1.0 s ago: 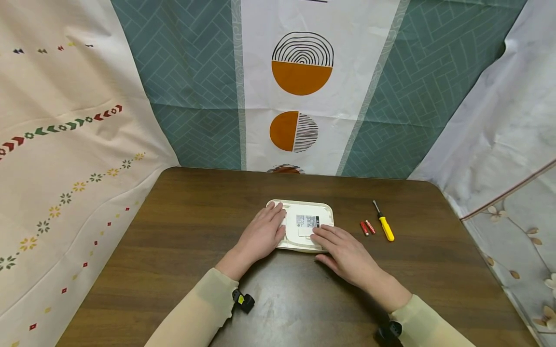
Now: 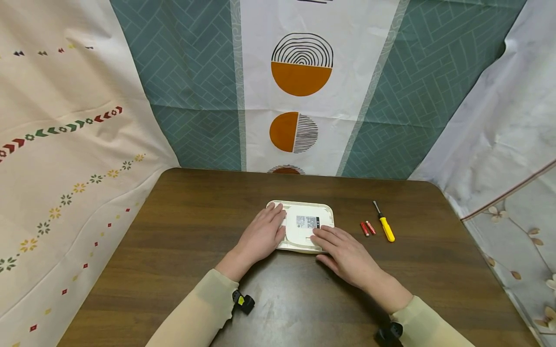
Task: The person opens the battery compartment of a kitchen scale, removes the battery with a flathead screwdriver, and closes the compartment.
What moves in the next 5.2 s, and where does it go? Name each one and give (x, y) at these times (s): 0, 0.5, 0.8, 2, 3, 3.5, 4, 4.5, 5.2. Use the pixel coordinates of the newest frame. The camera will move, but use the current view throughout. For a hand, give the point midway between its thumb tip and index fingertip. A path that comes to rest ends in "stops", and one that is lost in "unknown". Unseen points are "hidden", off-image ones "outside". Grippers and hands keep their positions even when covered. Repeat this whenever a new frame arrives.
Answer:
yellow and white kitchen scale: (300, 227) (300, 227) (300, 227) (300, 227) (300, 227) (299, 227) (299, 225) (301, 220) (304, 216)
right hand: (312, 249) (313, 250) (316, 249) (326, 247) (326, 247) unknown

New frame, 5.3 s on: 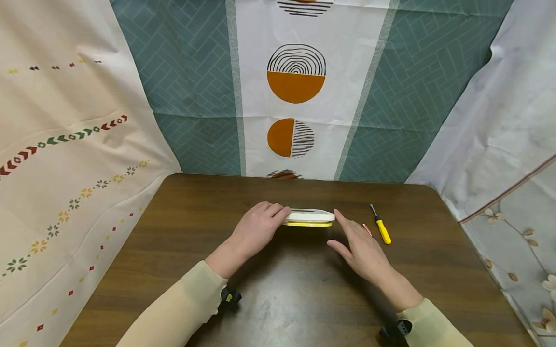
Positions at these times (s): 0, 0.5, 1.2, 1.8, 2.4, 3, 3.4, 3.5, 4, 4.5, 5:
yellow and white kitchen scale: (300, 217) (296, 213) (294, 208) (295, 208) (294, 206) (295, 207) (296, 210) (296, 211) (296, 213) (296, 216) (299, 218)
left hand: (284, 216) (279, 211) (272, 205) (270, 204) (269, 203) (268, 205) (269, 200) (270, 200) (270, 204) (273, 211) (271, 216)
right hand: (330, 229) (329, 232) (324, 233) (318, 233) (312, 227) (311, 223) (312, 221) (312, 221) (310, 225) (315, 221) (318, 219)

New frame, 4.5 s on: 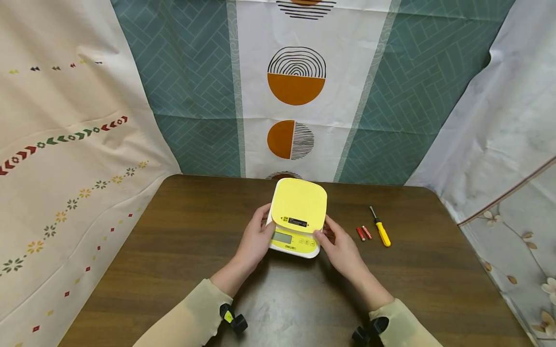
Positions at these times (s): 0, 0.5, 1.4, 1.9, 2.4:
yellow and white kitchen scale: (296, 218) (298, 219) (296, 229) (295, 231) hidden
left hand: (273, 212) (271, 218) (269, 229) (268, 230) unknown

